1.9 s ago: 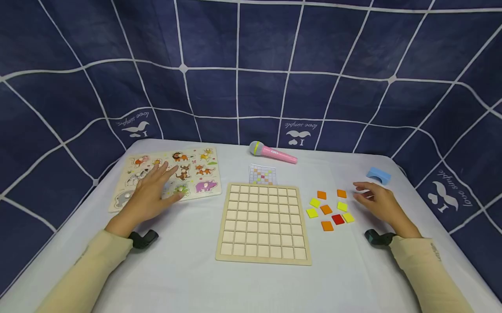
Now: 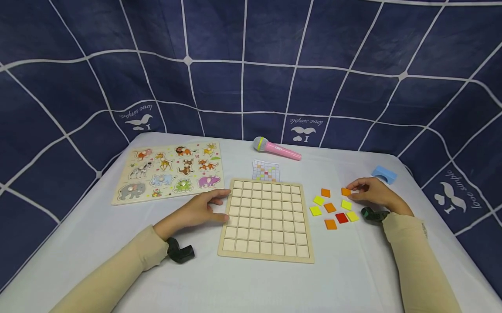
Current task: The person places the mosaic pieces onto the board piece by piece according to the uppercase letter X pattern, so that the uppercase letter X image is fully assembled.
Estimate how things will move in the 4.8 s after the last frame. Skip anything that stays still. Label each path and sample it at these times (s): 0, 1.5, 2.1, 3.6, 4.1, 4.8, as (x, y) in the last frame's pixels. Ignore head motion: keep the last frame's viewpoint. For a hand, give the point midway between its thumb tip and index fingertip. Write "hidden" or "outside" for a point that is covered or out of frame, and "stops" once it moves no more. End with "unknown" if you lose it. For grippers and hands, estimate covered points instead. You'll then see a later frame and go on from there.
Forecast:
orange square tile: (345, 191) (330, 187) (319, 187) (298, 190) (289, 188) (273, 188)
right hand: (349, 195) (333, 192) (321, 191) (300, 194) (291, 192) (273, 192)

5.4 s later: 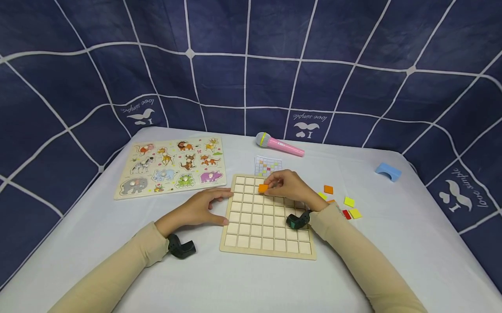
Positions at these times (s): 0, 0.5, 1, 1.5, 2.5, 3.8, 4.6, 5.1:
orange square tile: (264, 188) (254, 186) (250, 186) stops
right hand: (262, 191) (253, 189) (250, 190) (249, 192) (264, 188) (317, 190) (322, 197) (322, 198)

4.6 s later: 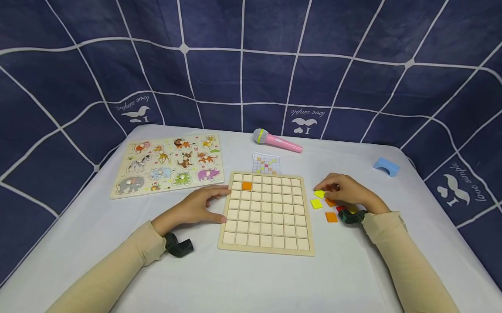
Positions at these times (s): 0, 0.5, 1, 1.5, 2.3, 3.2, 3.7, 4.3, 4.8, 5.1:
yellow square tile: (319, 193) (319, 192) (316, 189) (306, 188) (291, 186) (287, 188) stops
right hand: (320, 194) (320, 195) (317, 194) (306, 192) (292, 189) (287, 192) (287, 192) (302, 188) (322, 195) (331, 201)

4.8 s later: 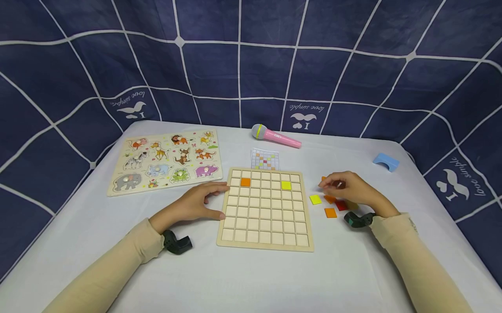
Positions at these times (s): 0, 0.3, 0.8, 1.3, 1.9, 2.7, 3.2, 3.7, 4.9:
orange square tile: (329, 198) (329, 198) (329, 198) (329, 197) (323, 194) (302, 189) (287, 186) (275, 186) (257, 190)
right hand: (322, 192) (330, 197) (330, 201) (330, 201) (325, 198) (303, 193) (289, 190) (276, 189) (256, 193)

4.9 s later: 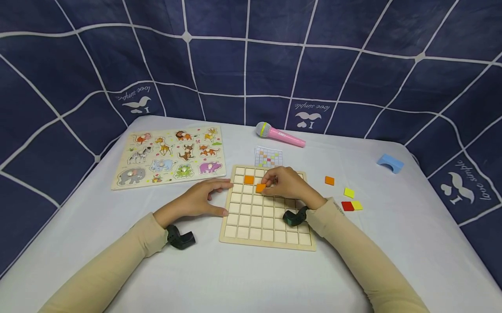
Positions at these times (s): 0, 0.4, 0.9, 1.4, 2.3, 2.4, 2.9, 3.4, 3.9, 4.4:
right hand: (260, 191) (258, 193) (258, 194) (264, 191) (290, 185) (294, 184) (312, 182) (323, 190) (321, 201) (321, 202)

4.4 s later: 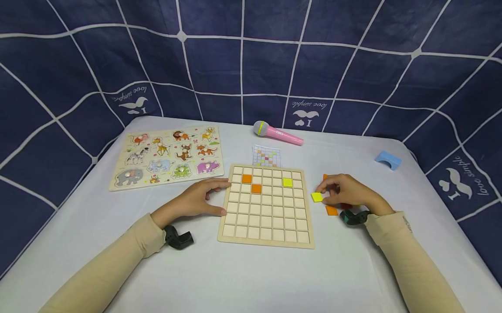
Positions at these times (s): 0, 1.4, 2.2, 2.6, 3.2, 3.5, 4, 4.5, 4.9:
yellow square tile: (317, 197) (289, 188) (279, 189) stops
right hand: (319, 200) (292, 192) (282, 193) (281, 194) (283, 193) (293, 188) (317, 186) (338, 193) (348, 202)

